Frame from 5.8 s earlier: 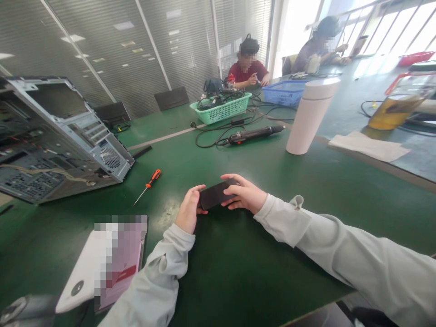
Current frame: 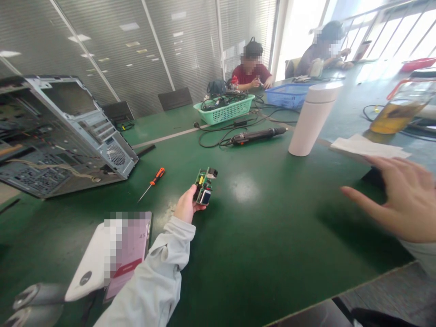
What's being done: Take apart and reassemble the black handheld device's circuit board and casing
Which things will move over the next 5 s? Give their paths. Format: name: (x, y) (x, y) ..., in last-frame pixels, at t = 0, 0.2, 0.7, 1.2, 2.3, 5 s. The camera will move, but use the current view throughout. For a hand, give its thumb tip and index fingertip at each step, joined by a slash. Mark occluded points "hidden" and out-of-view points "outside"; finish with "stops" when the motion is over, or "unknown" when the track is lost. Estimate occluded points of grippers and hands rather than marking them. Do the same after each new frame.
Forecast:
green circuit board with small screen: (204, 187) (217, 198) (216, 199) (215, 194) (216, 192) hidden
left hand: (197, 186)/(202, 188) (209, 192)/(213, 196) (196, 186)/(208, 186) (193, 182)/(206, 194) (190, 181)/(206, 189) (193, 184)/(211, 190)

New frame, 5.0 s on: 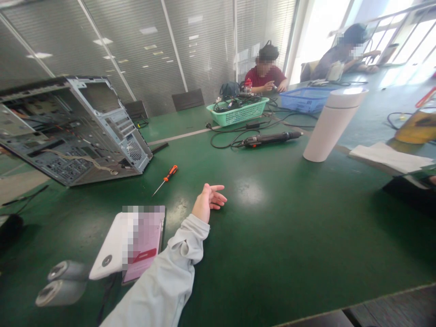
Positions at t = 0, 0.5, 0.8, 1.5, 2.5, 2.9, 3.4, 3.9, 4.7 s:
black device casing: (412, 193) (313, 189) (277, 187) (221, 185) (234, 190) (231, 195) (230, 195) (233, 182) (232, 198)
green circuit board with small screen: hidden hidden hidden (223, 194) (218, 193) (216, 193) (215, 192) (232, 187) (232, 190)
left hand: (207, 181)/(224, 188) (208, 181)/(224, 189) (209, 182)/(225, 189) (204, 180)/(214, 183) (219, 188)/(219, 183) (205, 180)/(219, 191) (210, 181)/(219, 191) (223, 191)/(221, 185) (222, 190)/(220, 186)

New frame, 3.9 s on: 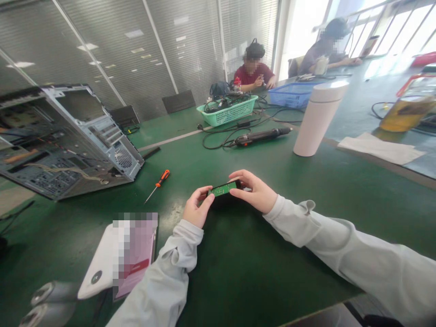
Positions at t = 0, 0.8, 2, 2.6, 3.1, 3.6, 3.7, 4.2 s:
black device casing: (223, 184) (223, 201) (233, 211) (230, 204) (228, 208) (235, 205) (236, 202) (228, 185)
green circuit board with small screen: (223, 190) (223, 193) hidden (227, 214) (222, 208) (217, 203) (215, 201) (198, 191)
left hand: (214, 194)/(213, 188) (213, 193)/(211, 189) (223, 200)/(230, 208) (220, 194)/(229, 210) (220, 193)/(230, 210) (213, 188)/(224, 209) (207, 187)/(221, 209) (189, 190)/(206, 196)
right hand: (231, 192)/(230, 179) (233, 199)/(224, 185) (228, 189)/(230, 187) (236, 184)/(227, 181) (230, 193)/(221, 185) (238, 187)/(223, 181) (241, 181)/(228, 178) (239, 181)/(228, 184)

